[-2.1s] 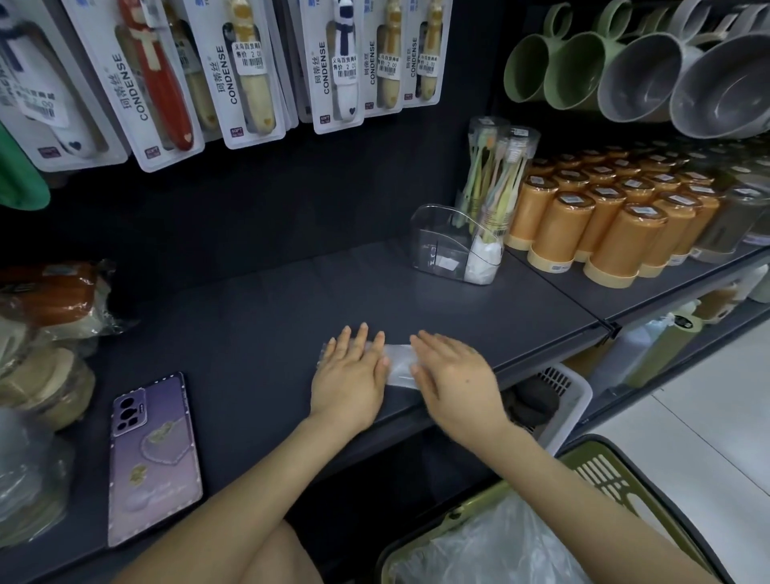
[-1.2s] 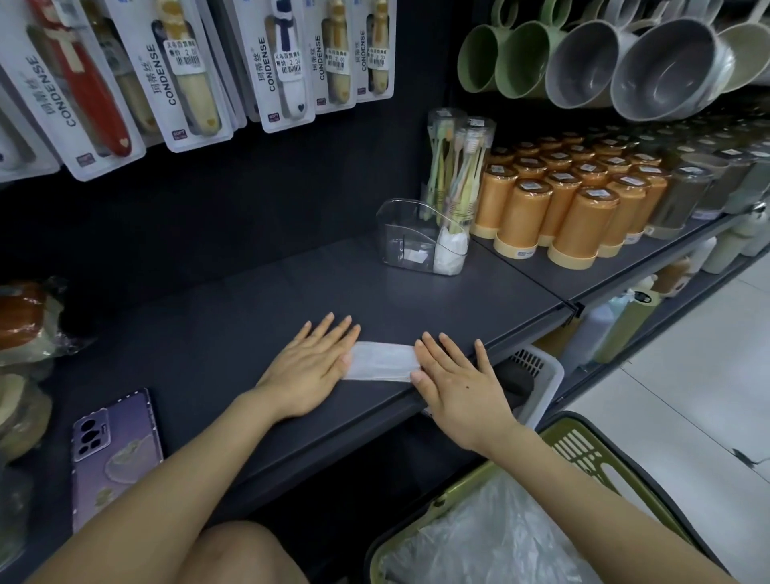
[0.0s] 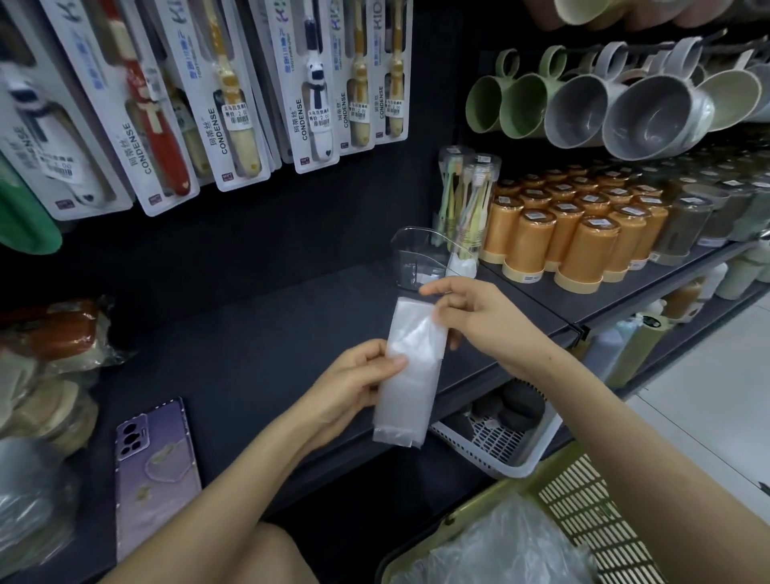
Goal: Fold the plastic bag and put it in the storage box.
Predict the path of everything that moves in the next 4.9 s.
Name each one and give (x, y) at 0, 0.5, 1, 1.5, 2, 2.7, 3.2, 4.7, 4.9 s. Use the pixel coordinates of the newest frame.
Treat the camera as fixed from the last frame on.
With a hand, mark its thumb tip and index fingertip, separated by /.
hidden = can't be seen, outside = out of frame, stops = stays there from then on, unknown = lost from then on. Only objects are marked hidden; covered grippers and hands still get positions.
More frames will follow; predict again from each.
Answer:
translucent plastic bag: (410, 372) (399, 383) (396, 370) (397, 396) (438, 340) (493, 311) (459, 299) (437, 334) (439, 332)
clear plastic storage box: (432, 258) (432, 258) (432, 258) (432, 258) (432, 258) (434, 263) (440, 312) (423, 316) (423, 316)
left hand: (409, 360)/(412, 364) (393, 371)/(403, 368) (392, 365)/(399, 358) (397, 389)/(394, 366) (426, 345)/(427, 319) (420, 251)/(395, 247) (414, 320)/(401, 286) (421, 350)/(399, 300) (421, 349)/(401, 298)
right hand: (437, 310)/(418, 293) (427, 323)/(426, 312) (409, 377)/(398, 364) (431, 372)/(409, 344) (447, 319)/(442, 323) (503, 292)/(503, 295) (474, 285)/(471, 286) (440, 358)/(460, 339) (436, 342)/(452, 314)

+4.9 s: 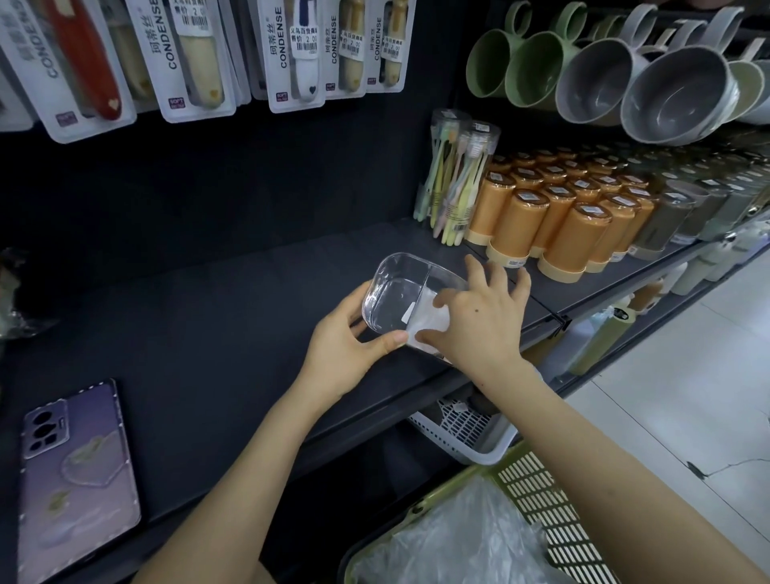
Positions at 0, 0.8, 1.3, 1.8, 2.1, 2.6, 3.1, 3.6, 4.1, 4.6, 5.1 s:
translucent plastic bag: (427, 318) (442, 319) (451, 299) stops
clear plastic storage box: (416, 301) (442, 306) (450, 287) stops
translucent plastic bag with handles: hidden hidden hidden (492, 563) (504, 533) (463, 517) outside (505, 496) (503, 489) (492, 513) (432, 492)
left hand: (406, 336)/(387, 277) (415, 313)/(404, 280) (437, 272)/(407, 265) (369, 367)/(354, 342) (477, 456)/(461, 426) (407, 416)/(412, 425) (446, 421)/(453, 412) (463, 497)/(438, 463) (420, 459)/(432, 462) (432, 392)/(405, 366) (423, 347)/(424, 356)
right hand: (420, 327)/(438, 297) (516, 348)/(518, 340) (499, 523)/(515, 503) (480, 527)/(488, 540) (508, 452)/(518, 474) (544, 379)/(525, 381) (446, 475)/(436, 430) (556, 391)/(527, 401) (595, 380)/(565, 391) (561, 371)/(565, 402) (459, 353)/(453, 370)

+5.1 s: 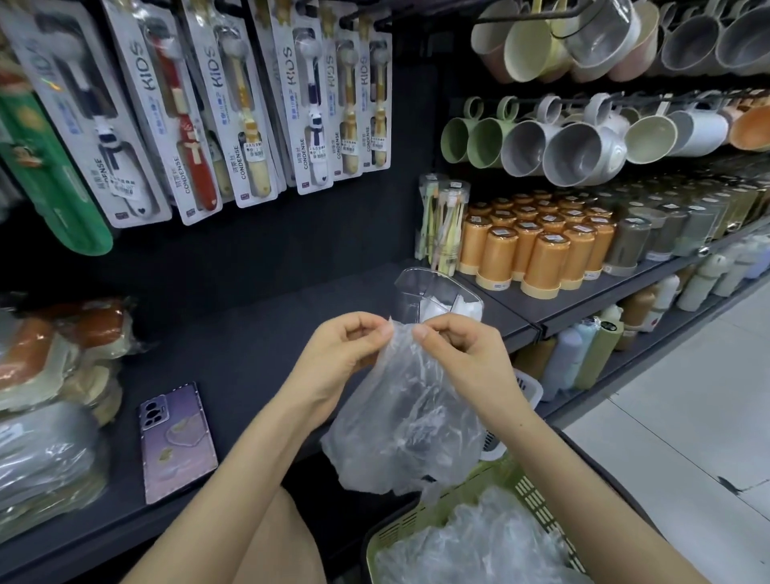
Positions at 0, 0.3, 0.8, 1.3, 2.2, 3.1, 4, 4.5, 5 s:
translucent plastic bag with handles: (403, 415) (369, 395) (282, 375) (251, 385) (265, 380) (303, 358) (312, 341) (320, 347) (321, 351)
left hand: (394, 327)/(397, 334) (323, 298)/(330, 305) (208, 284)/(217, 283) (161, 312)/(165, 302) (174, 307)/(176, 304) (242, 296)/(240, 305) (289, 377)/(292, 391) (231, 378)/(232, 382) (235, 385)/(233, 375)
right hand: (412, 325)/(410, 336) (378, 379)/(393, 320) (337, 408)/(332, 374) (364, 354)/(353, 354) (401, 350)/(396, 338) (403, 303)/(400, 307) (337, 384)/(345, 392) (419, 363)/(428, 356) (423, 351)/(423, 349)

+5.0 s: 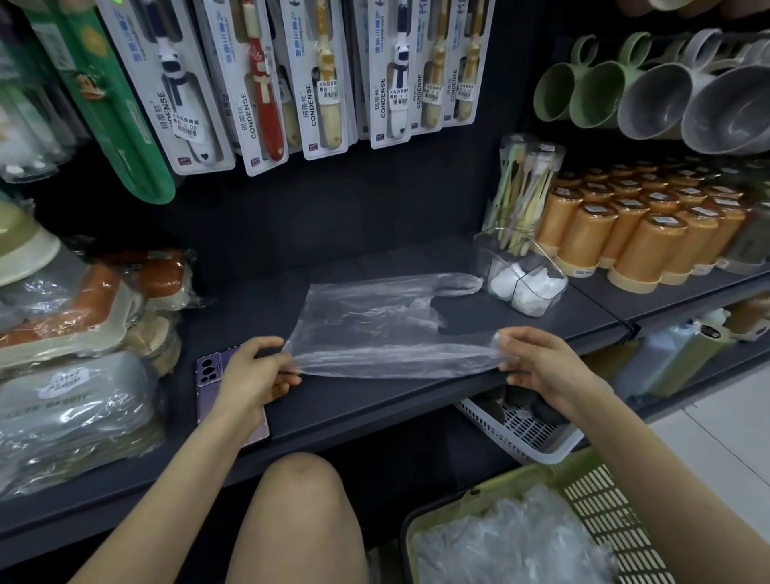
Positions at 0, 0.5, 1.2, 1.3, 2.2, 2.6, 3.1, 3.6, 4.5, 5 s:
translucent plastic bag with handles: (379, 328) (391, 326) (385, 327) (379, 325) (359, 337) (375, 327) (374, 332) (394, 374) (412, 381) (426, 361)
left hand: (288, 352)/(287, 342) (299, 350)/(288, 348) (354, 371)/(326, 338) (340, 350)/(324, 329) (332, 293)/(317, 274) (352, 345)/(343, 316) (298, 391)/(335, 369) (330, 366)/(330, 382) (350, 345)/(343, 338) (391, 360)/(375, 328)
right hand: (493, 340)/(493, 338) (500, 308)/(501, 307) (473, 355)/(472, 345) (448, 326)/(449, 320) (374, 307)/(382, 293) (420, 350)/(418, 323) (418, 360)/(423, 370) (426, 355)/(433, 368) (433, 349)/(442, 361) (426, 304)/(429, 292)

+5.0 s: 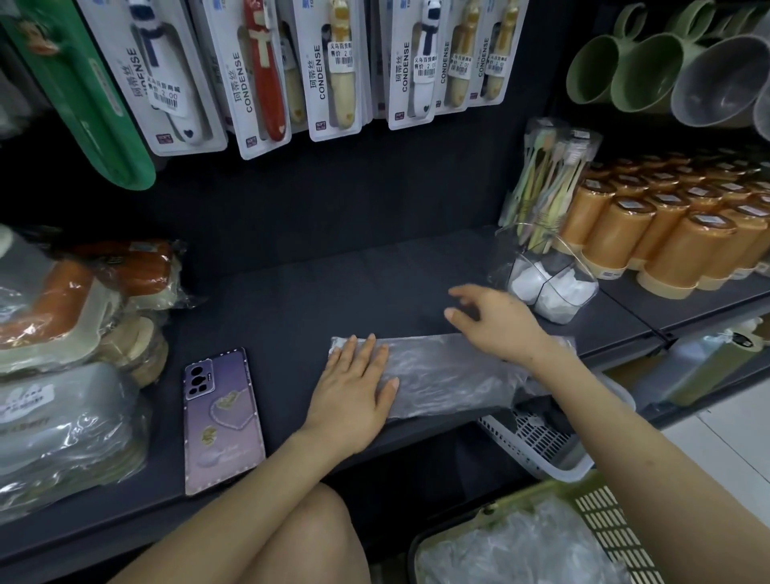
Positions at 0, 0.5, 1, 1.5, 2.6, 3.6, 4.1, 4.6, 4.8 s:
translucent plastic bag with handles: (443, 374) (439, 373) (445, 372) (429, 360) (447, 355) (451, 368) (439, 379) (435, 369) (424, 356)
left hand: (404, 374)/(385, 333) (399, 371)/(384, 333) (399, 374)/(382, 327) (379, 359)/(367, 376) (411, 356)/(392, 320) (418, 363)/(386, 305) (479, 415)/(465, 370) (496, 452)/(477, 364) (456, 387)/(447, 355)
right hand: (443, 310)/(445, 295) (469, 361)/(465, 324) (470, 401)/(467, 397) (463, 338)/(464, 348) (470, 325)/(469, 320) (520, 361)/(524, 343) (503, 410)/(521, 407) (495, 367)/(500, 359) (485, 332)/(484, 328)

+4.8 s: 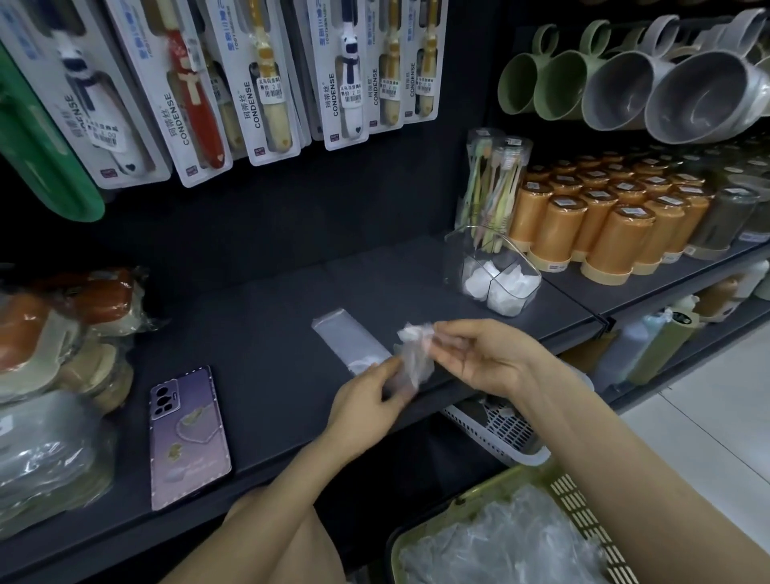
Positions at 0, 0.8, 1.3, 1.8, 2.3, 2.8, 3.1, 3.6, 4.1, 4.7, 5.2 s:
translucent plastic bag with handles: (380, 356) (371, 330) (376, 358) (374, 352) (388, 361) (384, 361) (388, 360) (386, 353) (413, 378) (413, 386) (415, 385)
left hand: (413, 383)/(405, 355) (376, 344)/(381, 337) (363, 330)/(347, 320) (334, 310)/(330, 307) (385, 345)/(386, 322) (369, 342)/(372, 319) (357, 345)/(363, 317) (352, 333)/(339, 305) (413, 377)/(417, 361) (429, 386)/(422, 356) (417, 368)/(418, 360)
right hand: (432, 330)/(430, 326) (389, 342)/(390, 354) (403, 361)/(410, 373) (406, 351)/(412, 361) (417, 334)/(414, 337) (401, 353)/(404, 354) (420, 369)/(419, 338) (428, 358)/(421, 365) (443, 323)/(434, 302) (424, 367)/(412, 367) (423, 379)/(413, 375)

